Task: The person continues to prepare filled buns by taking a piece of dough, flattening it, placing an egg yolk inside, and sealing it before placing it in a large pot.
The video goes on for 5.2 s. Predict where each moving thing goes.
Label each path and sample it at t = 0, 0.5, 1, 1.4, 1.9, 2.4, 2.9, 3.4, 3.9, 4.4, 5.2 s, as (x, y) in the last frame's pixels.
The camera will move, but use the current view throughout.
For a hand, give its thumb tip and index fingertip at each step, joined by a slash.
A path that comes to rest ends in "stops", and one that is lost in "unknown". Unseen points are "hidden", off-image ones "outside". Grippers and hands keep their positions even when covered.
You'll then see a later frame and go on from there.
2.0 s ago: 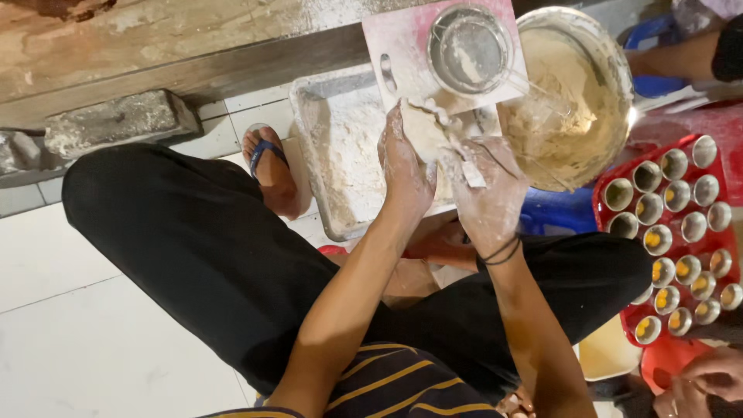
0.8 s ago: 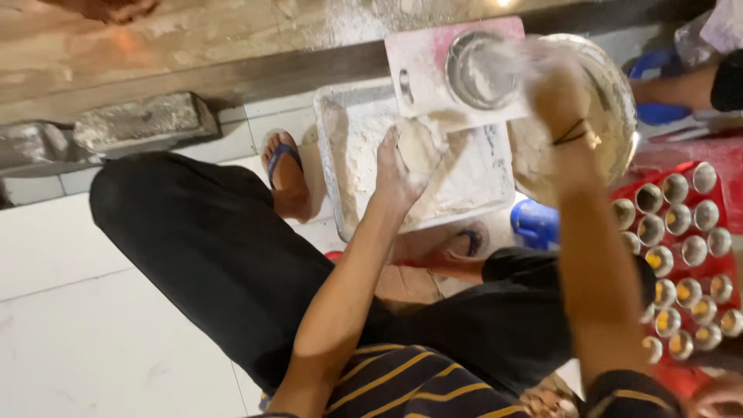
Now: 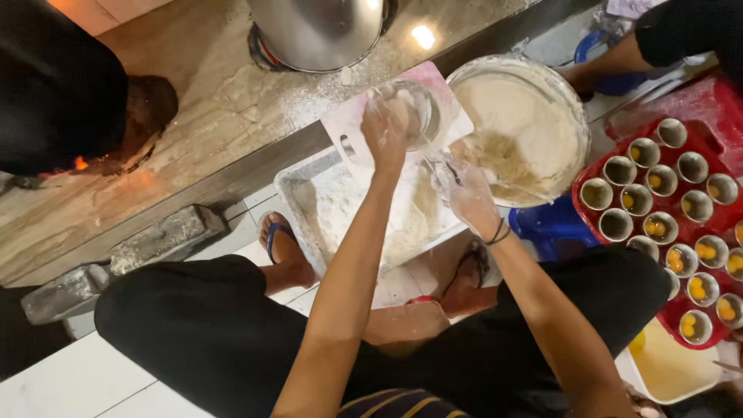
white dough bun: (398, 114) outside hidden hidden hidden hidden hidden hidden hidden hidden hidden
white dough bun: hidden hidden hidden hidden hidden hidden hidden (528, 156) (471, 120) (345, 197) (387, 204)
metal strainer with wire handle: (405, 114) outside outside (415, 10) (404, 121) stops
dough-covered metal spoon: (518, 187) hidden hidden hidden (507, 182) (498, 177) (550, 183) (585, 154) (541, 172) (498, 191) (498, 191)
left hand: (390, 97)/(380, 93) (322, 187)/(339, 194) (331, 173)/(324, 198) (348, 185)/(352, 209) (372, 211)/(354, 221) (394, 232)/(380, 225) (451, 178)/(448, 184) (516, 137)/(539, 141) (451, 105)/(476, 105) (316, 193)/(341, 184) (378, 176)/(386, 178)
right hand: (434, 168)/(428, 158) outside outside (435, 84)/(440, 45) (516, 184)/(519, 186) (487, 178)/(495, 189) (547, 194)/(537, 188) (585, 176)/(582, 162) (571, 192)/(559, 180) (409, 217)/(408, 210) (403, 184)/(404, 162)

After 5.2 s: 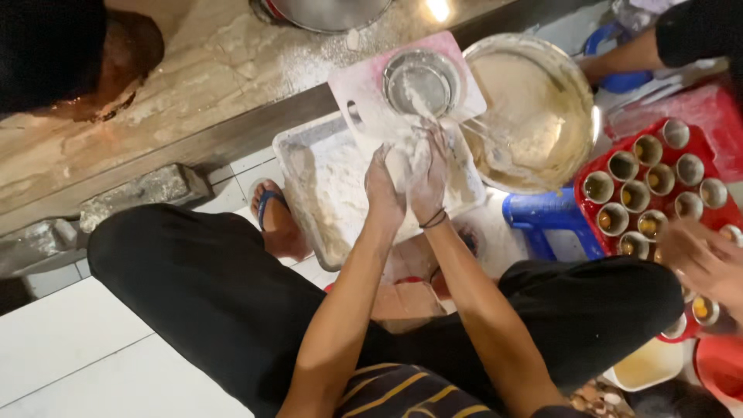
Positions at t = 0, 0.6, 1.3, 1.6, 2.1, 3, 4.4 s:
white dough bun: (398, 167) (382, 164) (387, 171) (399, 164) (401, 162) (408, 143) (456, 119)
left hand: (393, 136)/(397, 141) (360, 148)/(376, 147) (380, 154)/(396, 157) (383, 139)/(400, 137) (382, 136)/(400, 128) (383, 119)/(403, 114) (430, 82)/(419, 72)
right hand: (419, 146)/(422, 123) (409, 149)/(428, 132) (400, 192)/(404, 164) (412, 187)/(411, 155) (408, 170)/(405, 138) (425, 186)/(416, 178) (442, 164)/(446, 131)

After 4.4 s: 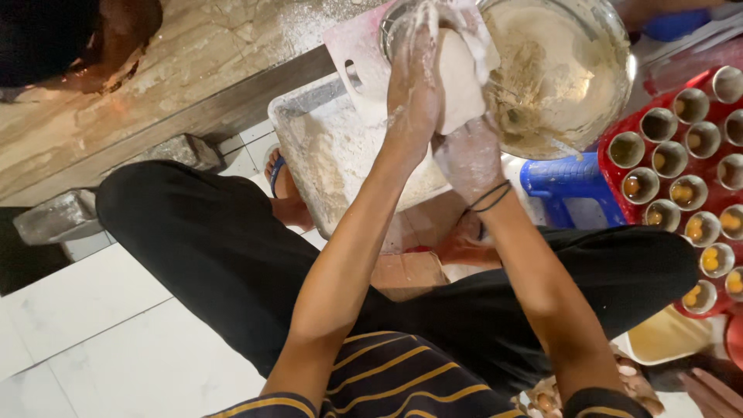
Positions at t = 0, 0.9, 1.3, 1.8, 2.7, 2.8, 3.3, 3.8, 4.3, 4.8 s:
white dough bun: (456, 81) (435, 91) (475, 115) (474, 130) (521, 137) (518, 141) (551, 140) (453, 148) (412, 116) (397, 112)
small metal cup: (670, 159) (670, 159) (670, 159) (670, 157) (578, 119) (572, 122) (667, 110) (655, 115) (671, 153) (671, 153)
left hand: (419, 39)/(415, 28) (416, 83)/(433, 81) (463, 102)/(471, 98) (463, 116)/(472, 114) (508, 117)/(518, 124) (511, 116)/(520, 120) (531, 121)/(544, 116) (440, 130)/(448, 134) (403, 108)/(418, 109) (394, 95)/(405, 96)
right hand: (444, 133)/(447, 96) (507, 143)/(511, 129) (610, 187)/(666, 186) (642, 157)/(719, 155) (568, 161)/(603, 86) (568, 164)/(597, 86) (632, 119)/(677, 63) (645, 120)/(666, 124) (420, 152)/(419, 134) (392, 125)/(397, 112)

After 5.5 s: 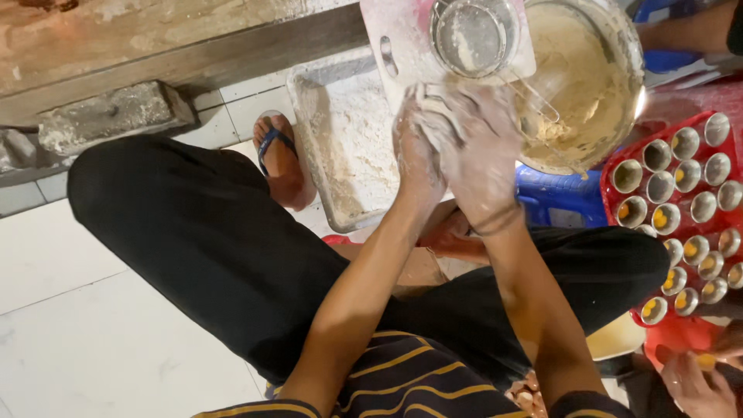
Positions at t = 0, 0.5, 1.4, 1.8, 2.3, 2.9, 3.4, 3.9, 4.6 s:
white dough bun: (435, 120) (375, 109) (429, 121) (425, 117) (416, 130) (479, 21) outside hidden hidden
metal strainer with wire handle: (472, 35) (472, 35) (472, 35) (472, 35) (472, 35) (490, 26) outside outside (481, 42)
left hand: (418, 97)/(427, 94) (349, 93)/(375, 89) (411, 100)/(423, 100) (407, 101)/(418, 103) (408, 107)/(415, 102) (492, 2)/outside (350, 93)/(347, 99) (358, 84)/(363, 104) (409, 169)/(400, 172)
right hand: (430, 117)/(438, 100) (401, 167)/(392, 159) (442, 134)/(451, 128) (421, 122)/(429, 113) (490, 74)/(511, 64) (525, 133)/(530, 127) outside outside (533, 119)/(523, 109)

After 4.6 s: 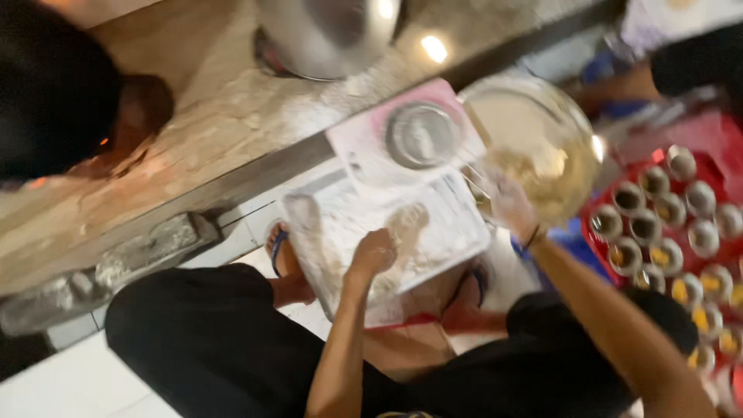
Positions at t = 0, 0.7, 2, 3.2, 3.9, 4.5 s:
dough-covered metal spoon: hidden (505, 190) (561, 181) (522, 176) stops
left hand: (395, 245)/(389, 249) (409, 239)/(391, 235) (521, 151)/(541, 153) (326, 196)/(346, 194) (380, 197)/(394, 197) (368, 196)/(378, 197)
right hand: (480, 187)/(472, 180) (510, 198)/(515, 207) (596, 201)/(589, 177) (380, 249)/(384, 241) (417, 206)/(412, 185) (398, 199)/(412, 176)

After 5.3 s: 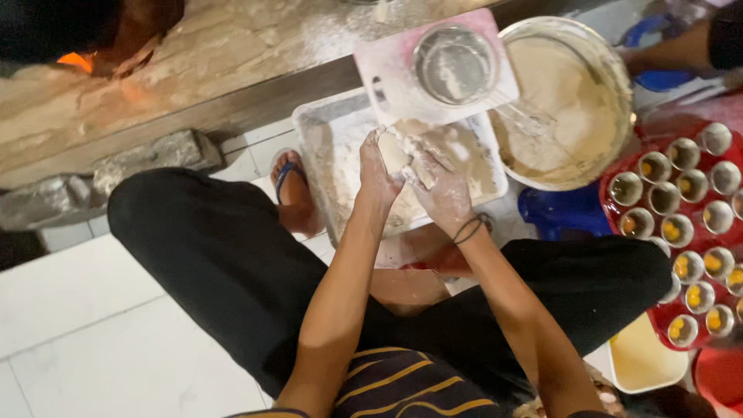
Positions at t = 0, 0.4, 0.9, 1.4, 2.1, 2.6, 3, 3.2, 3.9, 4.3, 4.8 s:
small metal cup: (655, 167) (655, 167) (655, 167) (655, 167) (655, 167) (655, 167) (655, 167) (655, 167) (655, 167) (640, 164) (630, 148)
left hand: (380, 130)/(395, 130) (420, 113)/(435, 111) (429, 100)/(447, 96) (413, 108)/(434, 106) (438, 51)/(450, 42) (519, 84)/(460, 33) (511, 43)/(474, 14) (485, 77)/(471, 51) (468, 106)/(478, 98) (493, 113)/(505, 109) (503, 134)/(513, 134)
right hand: (409, 175)/(415, 147) (442, 162)/(446, 122) (445, 142)/(449, 109) (435, 153)/(435, 107) (446, 148)/(455, 145) (461, 131)/(460, 121) (471, 143)/(468, 148) (499, 126)/(534, 83) (521, 160)/(531, 157) (656, 157)/(689, 165) (633, 160)/(672, 130)

